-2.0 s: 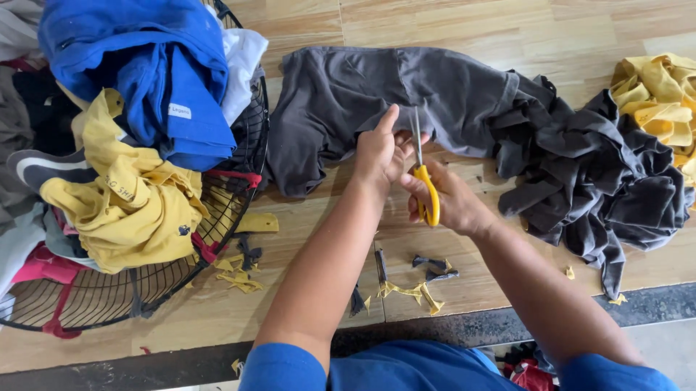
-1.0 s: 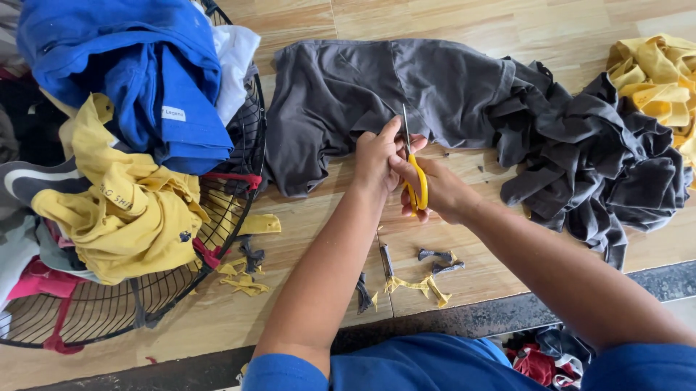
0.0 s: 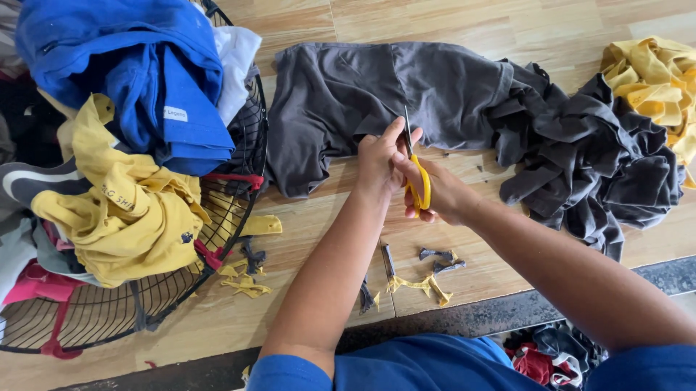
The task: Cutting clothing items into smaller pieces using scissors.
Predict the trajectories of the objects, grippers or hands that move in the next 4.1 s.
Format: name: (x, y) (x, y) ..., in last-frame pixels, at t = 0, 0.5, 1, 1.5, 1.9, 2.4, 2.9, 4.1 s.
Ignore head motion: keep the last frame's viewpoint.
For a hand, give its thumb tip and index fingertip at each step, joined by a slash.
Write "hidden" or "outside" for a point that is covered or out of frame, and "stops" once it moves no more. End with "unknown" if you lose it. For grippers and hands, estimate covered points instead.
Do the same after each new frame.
yellow-handled scissors: (414, 163) (415, 159) (415, 150) (420, 137) (421, 128) (420, 118) (413, 107) (415, 79)
left hand: (401, 116)/(402, 132) (397, 114)/(405, 139) (400, 116)/(403, 138) (402, 125)/(410, 142) (403, 133)/(411, 146) (406, 128)/(417, 144) (407, 136)/(402, 138) (412, 154)/(412, 151)
right hand: (399, 152)/(402, 184) (398, 153)/(404, 182) (396, 142)/(404, 174) (398, 128)/(409, 160) (404, 126)/(409, 148) (399, 111)/(415, 140) (390, 109)/(411, 130) (397, 64)/(399, 103)

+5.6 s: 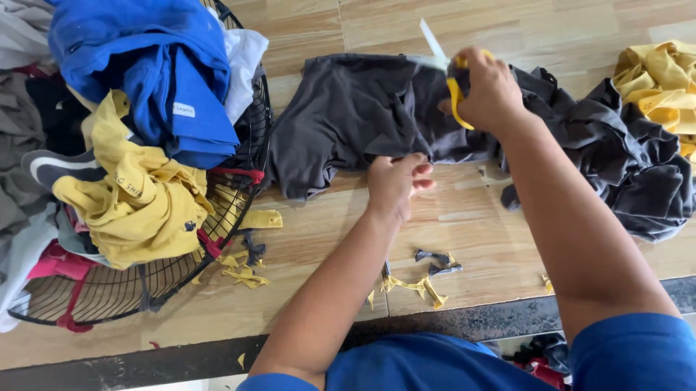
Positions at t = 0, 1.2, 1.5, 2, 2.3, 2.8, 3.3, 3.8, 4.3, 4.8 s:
yellow-handled scissors: (450, 74) (436, 179) (430, 184) (442, 162) (450, 158) (454, 157) (449, 157) (450, 157) (454, 154) (458, 151)
dark gray T-shirt top: (359, 111) (348, 124) stops
gray cut-off sleeve piece: (465, 114) (376, 205) (382, 211) (334, 213) (341, 204) (320, 193) (270, 179) (173, 103) (116, 147) (76, 185)
left hand: (419, 156)/(415, 158) (383, 210)/(360, 147) (378, 218)/(399, 201) (349, 225)/(344, 213) (353, 206)/(355, 195) (335, 186)/(340, 183) (289, 193)/(315, 158) (199, 146)/(203, 115) (164, 168)/(158, 163) (210, 146)/(189, 128)
right hand: (447, 110)/(462, 63) (398, 215)/(402, 188) (399, 223)/(399, 185) (405, 175)/(420, 153) (411, 170)/(425, 148) (415, 171)/(428, 149) (411, 174)/(423, 150) (414, 173)/(423, 148) (416, 170)/(425, 148) (419, 161)/(434, 144)

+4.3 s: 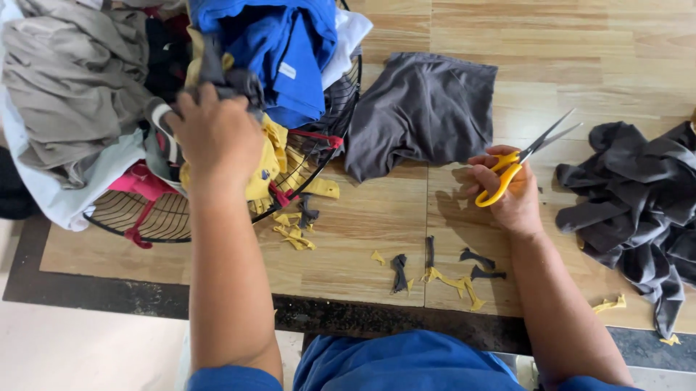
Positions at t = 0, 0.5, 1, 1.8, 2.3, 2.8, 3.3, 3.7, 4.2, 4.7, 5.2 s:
yellow-handled scissors: (519, 161) (523, 159) (507, 113) (516, 88) (614, 91) (614, 102) (599, 110) (606, 95) (636, 100) (641, 100) (621, 95)
dark gray T-shirt top: (424, 111) (424, 111) (437, 109) (466, 152) (520, 127) (521, 134) (520, 129) (515, 133) (522, 130) (495, 130) (473, 104)
gray cut-off sleeve piece: (228, 81) (205, 99) stops
dark gray fabric piece: hidden hidden hidden (376, 123) (371, 163) (358, 148) (235, 76) (228, 94) stops
left hand: (250, 116)/(245, 111) (298, 103)/(288, 81) (436, 168)/(429, 125) (413, 137)/(407, 138) (355, 156)/(354, 154) (359, 173)/(362, 173) (251, 113)/(240, 104) (355, 102)/(353, 90) (449, 177)/(428, 109) (424, 107)/(419, 89) (457, 151)/(453, 110)
right hand: (477, 170)/(489, 151) (481, 161)/(499, 149) (494, 134)/(513, 116) (514, 106)/(528, 79) (596, 107)/(619, 91) (591, 111)/(611, 97) (592, 110)/(607, 90) (586, 110)/(603, 94) (592, 106)/(609, 90) (605, 107)/(612, 88) (589, 102)/(627, 81)

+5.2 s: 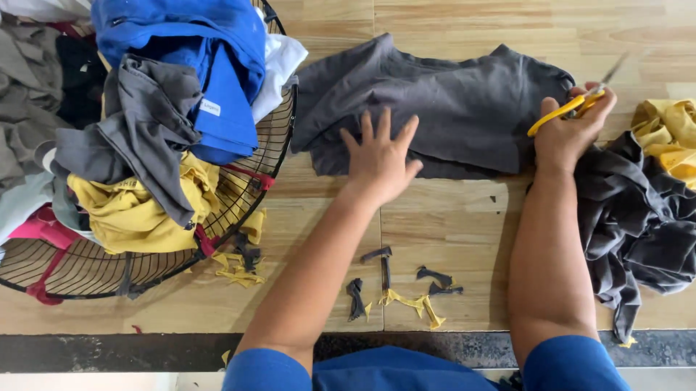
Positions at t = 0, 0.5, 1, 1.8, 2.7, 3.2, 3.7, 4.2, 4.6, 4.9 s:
yellow-handled scissors: (582, 100) (590, 100) (490, 113) (445, 22) (463, 19) (470, 16) (471, 11) (516, 36) (508, 86) (521, 84)
dark gray T-shirt top: (435, 111) (403, 117) (400, 114) (434, 156) (432, 138) (432, 139) (426, 133) (427, 110) (431, 123) (413, 127)
left hand: (420, 162)/(413, 118) (365, 126)/(368, 95) (385, 145)/(367, 128) (396, 92)/(385, 63) (370, 9)/(371, 15) outside/(368, 7) outside/(332, 2) outside/(354, 22) (405, 61)/(401, 72) (390, 73)/(402, 86)
right hand: (551, 105)/(588, 86) (552, 102)/(569, 90) (471, 137)/(486, 116) (443, 44)/(452, 18) (455, 12)/(460, 14) (455, 8)/(461, 10) outside (489, 51)/(500, 38) (483, 101)/(486, 95) (494, 93)/(503, 80)

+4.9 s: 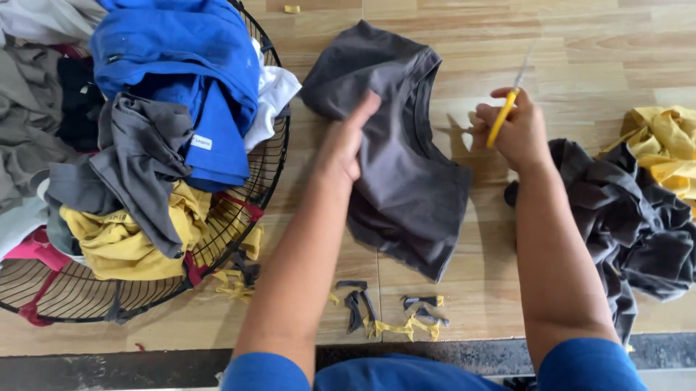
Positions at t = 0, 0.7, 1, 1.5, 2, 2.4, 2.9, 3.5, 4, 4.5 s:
yellow-handled scissors: (510, 100) hidden hidden hidden (619, 51) (448, 174) (453, 152) (432, 56) (447, 36) (469, 31)
dark gray T-shirt top: (400, 150) (484, 103) (487, 109) (475, 100) (462, 139) (464, 121) (444, 125) (440, 136) (443, 119) (445, 113)
left hand: (374, 98)/(388, 107) outside outside (406, 14)/(448, 14) (382, 98)/(367, 96) (377, 113)/(351, 82) (340, 71)/(297, 51) (387, 169)/(365, 146) (395, 157)/(377, 140) (387, 138)/(386, 139)
right hand: (482, 109)/(492, 96) (543, 108)/(560, 92) (581, 132)/(610, 112) unknown

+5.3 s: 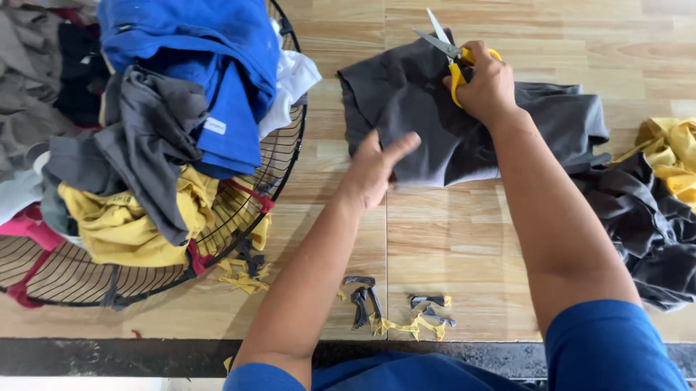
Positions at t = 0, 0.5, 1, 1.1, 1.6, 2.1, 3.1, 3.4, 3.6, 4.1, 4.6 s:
yellow-handled scissors: (457, 56) (403, 53) (419, 50) (427, 47) (454, 89) (449, 192) (454, 185) (454, 184) (455, 184) (456, 193) (454, 207)
dark gray T-shirt top: (457, 122) (474, 111) (442, 105) (448, 109) (476, 100) (491, 102) (494, 99) (494, 95) (494, 97) (496, 102) (490, 114)
left hand: (411, 139)/(408, 132) (388, 131)/(400, 125) (384, 138)/(397, 136) (390, 142)/(398, 134) (401, 128)/(410, 125) (415, 78)/(423, 74) (415, 137)/(420, 88) (420, 140)/(424, 82) (418, 140)/(421, 79) (420, 149)/(418, 87) (421, 182)/(416, 120)
right hand: (452, 81)/(465, 49) (422, 58)/(428, 50) (440, 62)/(446, 51) (446, 67)/(445, 47) (433, 117)/(460, 83) (437, 201)/(438, 215) (434, 196)/(439, 208) (434, 197)/(439, 208) (435, 195)/(440, 209) (437, 205)/(446, 218) (440, 215)/(446, 230)

